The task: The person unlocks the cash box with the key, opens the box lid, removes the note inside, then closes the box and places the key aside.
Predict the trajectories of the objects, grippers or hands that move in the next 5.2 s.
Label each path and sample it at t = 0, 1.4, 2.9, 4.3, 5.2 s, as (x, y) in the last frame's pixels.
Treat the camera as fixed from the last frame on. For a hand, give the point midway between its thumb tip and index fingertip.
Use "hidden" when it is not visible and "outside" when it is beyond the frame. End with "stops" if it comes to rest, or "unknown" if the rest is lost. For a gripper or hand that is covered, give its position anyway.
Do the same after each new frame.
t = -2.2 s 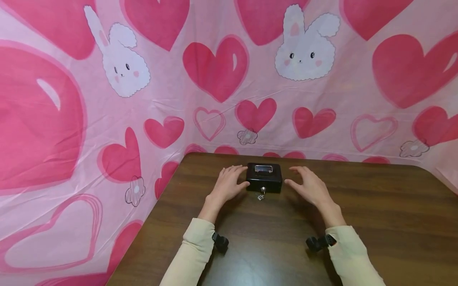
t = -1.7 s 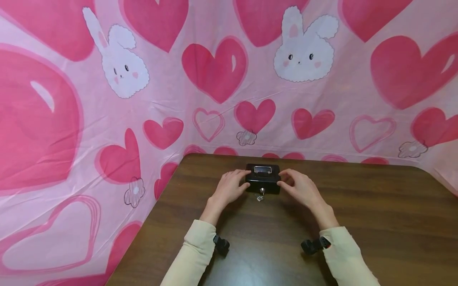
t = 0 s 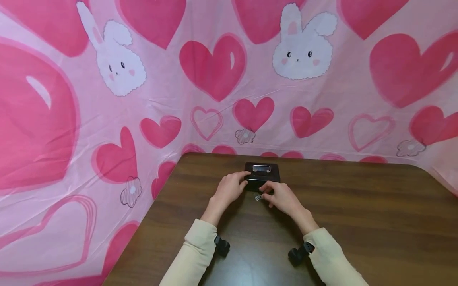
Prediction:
left hand: (249, 178) (248, 174) (244, 183) (246, 174) (249, 161)
right hand: (262, 196) (279, 180) (281, 187) (281, 178) (281, 162)

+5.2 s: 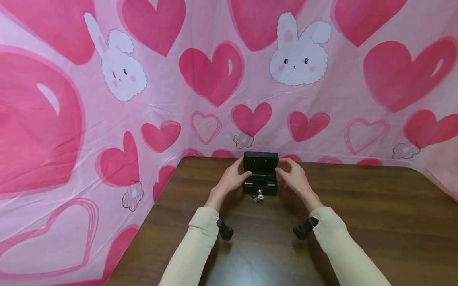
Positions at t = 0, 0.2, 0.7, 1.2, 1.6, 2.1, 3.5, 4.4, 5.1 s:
black coin tray: (260, 182) (260, 182) (260, 182) (260, 182) (260, 182) (260, 181) (260, 181) (261, 180) (266, 173)
left hand: (247, 164) (248, 163) (249, 164) (248, 166) (246, 176) (247, 183) stops
right hand: (279, 165) (278, 164) (277, 164) (277, 164) (274, 176) (272, 181) (271, 184) (272, 184) (277, 178)

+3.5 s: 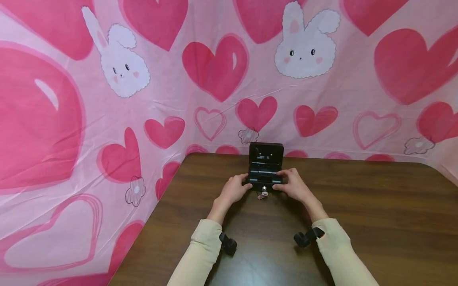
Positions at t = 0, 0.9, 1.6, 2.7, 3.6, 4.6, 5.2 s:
black coin tray: (265, 178) (265, 177) (271, 170) (298, 168) (303, 174) (298, 171) (297, 171)
right hand: (276, 181) (277, 181) (282, 175) (311, 174) (315, 180) (311, 173) (301, 167)

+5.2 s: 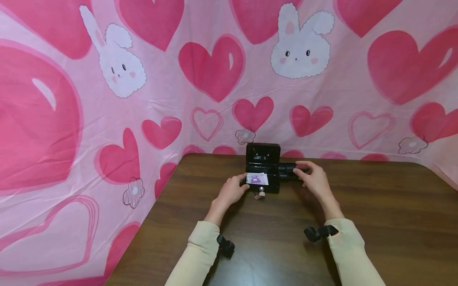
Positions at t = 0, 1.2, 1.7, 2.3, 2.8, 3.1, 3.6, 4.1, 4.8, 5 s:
folded purple banknote: (257, 179) (257, 179) (257, 179) (258, 178) (257, 177) (255, 178) (255, 177) (257, 174) (266, 167) (269, 167)
right hand: (296, 167) (276, 174) (272, 177) (267, 179) (266, 179) (263, 180) (263, 178) (266, 175) (275, 169) (278, 169)

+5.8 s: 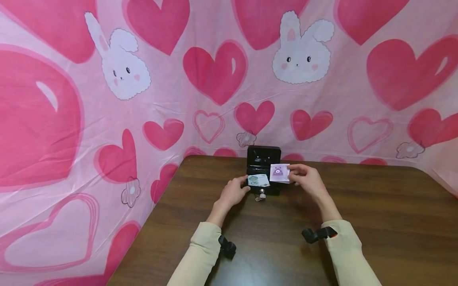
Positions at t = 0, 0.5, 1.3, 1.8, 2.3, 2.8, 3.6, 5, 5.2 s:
folded purple banknote: (280, 173) (288, 179) (293, 188) (292, 191) (293, 191) (293, 191) (289, 192) stops
right hand: (289, 172) (298, 176) (302, 183) (301, 186) (303, 186) (298, 186) (292, 181) (274, 180) (272, 181)

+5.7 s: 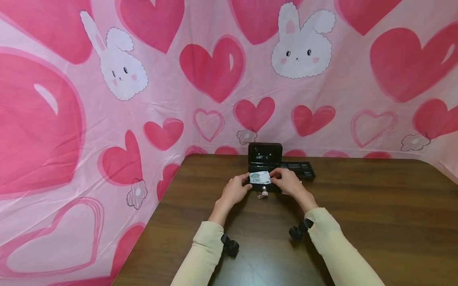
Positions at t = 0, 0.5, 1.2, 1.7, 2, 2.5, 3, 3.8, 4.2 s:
folded green 50 banknote: (260, 178) (259, 178) (259, 176) (263, 173) (266, 171) (270, 168) (278, 164) (287, 166) (295, 167)
right hand: (271, 178) (268, 180) (269, 177) (274, 174) (277, 172) (281, 169) (290, 164) (301, 164) (308, 164)

